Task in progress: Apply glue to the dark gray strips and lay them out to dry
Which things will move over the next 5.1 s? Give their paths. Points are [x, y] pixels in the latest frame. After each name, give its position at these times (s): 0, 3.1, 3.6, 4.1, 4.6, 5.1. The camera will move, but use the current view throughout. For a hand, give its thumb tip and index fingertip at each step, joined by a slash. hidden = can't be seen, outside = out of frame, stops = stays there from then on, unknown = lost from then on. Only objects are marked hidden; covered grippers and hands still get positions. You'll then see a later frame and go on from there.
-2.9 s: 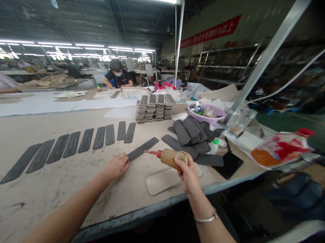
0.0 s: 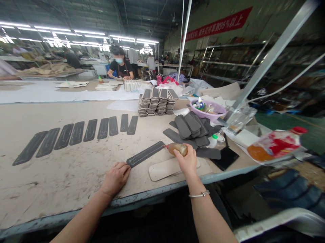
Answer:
glue squeeze bottle with red nozzle: [177, 149] hidden [164, 148] [188, 139] [217, 142] [219, 141]
dark gray strip: [146, 154] outside [7, 154] hidden hidden hidden
left hand: [130, 169]/[131, 169] outside outside [109, 143]/[109, 143] [181, 136]/[175, 138] [190, 131]/[184, 132]

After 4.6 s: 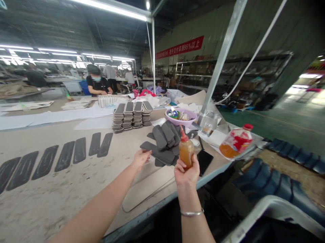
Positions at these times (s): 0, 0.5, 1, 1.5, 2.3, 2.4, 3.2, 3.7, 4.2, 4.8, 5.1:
glue squeeze bottle with red nozzle: [186, 151] [187, 149] [173, 151] [148, 163] [147, 164] [148, 164] [145, 167] [120, 191] [110, 197] [144, 168] [143, 168]
dark gray strip: hidden hidden [137, 153] [108, 172] [109, 161] [110, 160] [117, 179] [115, 182] [115, 181] [114, 183] [114, 183]
left hand: [154, 150]/[150, 152] [165, 141]/[160, 144] [125, 159]/[124, 156] [90, 194]/[90, 181] [91, 176]/[91, 179] [90, 176]/[91, 179] [97, 201]/[100, 201] [88, 214]/[95, 210] [90, 214]/[95, 211] stops
right hand: [193, 155]/[191, 156] [195, 153]/[191, 153] [181, 153]/[179, 155] [154, 164]/[157, 162] [150, 165]/[154, 162] [150, 165]/[154, 162] [147, 168]/[151, 163] [122, 194]/[130, 178] [113, 201]/[117, 186] [143, 171]/[149, 163] [142, 171]/[149, 162]

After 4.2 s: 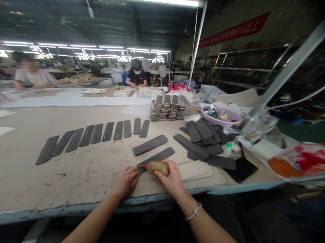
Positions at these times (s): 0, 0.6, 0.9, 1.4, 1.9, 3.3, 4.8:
glue squeeze bottle with red nozzle: [157, 168] [182, 155] [182, 155] [157, 167] [172, 165] [185, 152] hidden
dark gray strip: [156, 159] [156, 160] [155, 160] [156, 159] [156, 160] [156, 159] outside
left hand: [140, 175]/[141, 175] [140, 175]/[141, 173] [140, 175]/[141, 174] [140, 175]/[140, 175] [140, 175]/[141, 174] [140, 173]/[140, 173] outside
right hand: [159, 172]/[162, 162] [181, 157]/[187, 152] [181, 157]/[187, 152] [158, 172]/[163, 162] [171, 169]/[175, 161] [185, 153]/[191, 149] unknown

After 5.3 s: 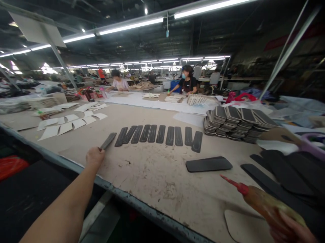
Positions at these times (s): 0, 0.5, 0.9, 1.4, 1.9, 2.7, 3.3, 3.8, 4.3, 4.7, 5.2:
glue squeeze bottle with red nozzle: hidden [267, 202] [274, 204] outside [319, 224] [238, 209] [285, 218] [279, 216] [237, 206] [244, 216] [295, 219]
dark gray strip: [108, 142] [115, 139] [122, 143] stops
dark gray strip: [209, 164] [209, 164] [209, 164] [211, 164] [224, 190] [225, 189] [223, 190] stops
left hand: [104, 150]/[102, 153] [111, 144]/[108, 144] [184, 166]/[183, 163] [195, 168]/[192, 170] [206, 198]/[203, 196] [205, 200]/[203, 200] [202, 199]/[203, 198] stops

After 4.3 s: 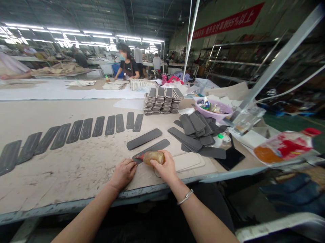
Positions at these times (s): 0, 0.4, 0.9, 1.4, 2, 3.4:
glue squeeze bottle with red nozzle: [153, 158] [156, 161] [180, 149] [170, 152] [163, 158] [182, 148]
right hand: [154, 161]/[158, 153] [157, 163]/[161, 156] [180, 150]/[186, 145] [170, 154]/[175, 148] [164, 160]/[167, 153] [183, 149]/[189, 145]

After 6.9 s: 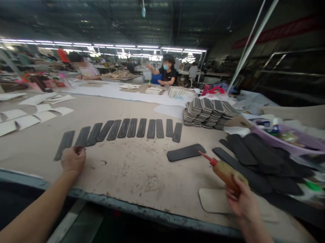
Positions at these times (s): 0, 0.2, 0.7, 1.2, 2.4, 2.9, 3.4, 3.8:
glue squeeze bottle with red nozzle: [227, 174] [228, 174] [248, 183] [262, 185] [237, 187] [221, 188] [206, 183] [219, 182]
dark gray strip: [186, 153] [186, 153] [188, 152] [191, 151] [193, 170] stops
left hand: [88, 148]/[88, 148] [137, 151]/[136, 150] [177, 159]/[174, 160] [179, 158]/[176, 158] [182, 176]/[180, 174] [180, 180]/[179, 179] stops
right hand: [233, 178]/[235, 178] [236, 177]/[237, 178] [260, 186]/[256, 185] [280, 192]/[271, 188] [246, 193]/[246, 184] [225, 194]/[229, 183] [207, 189]/[214, 179] [218, 185]/[225, 178]

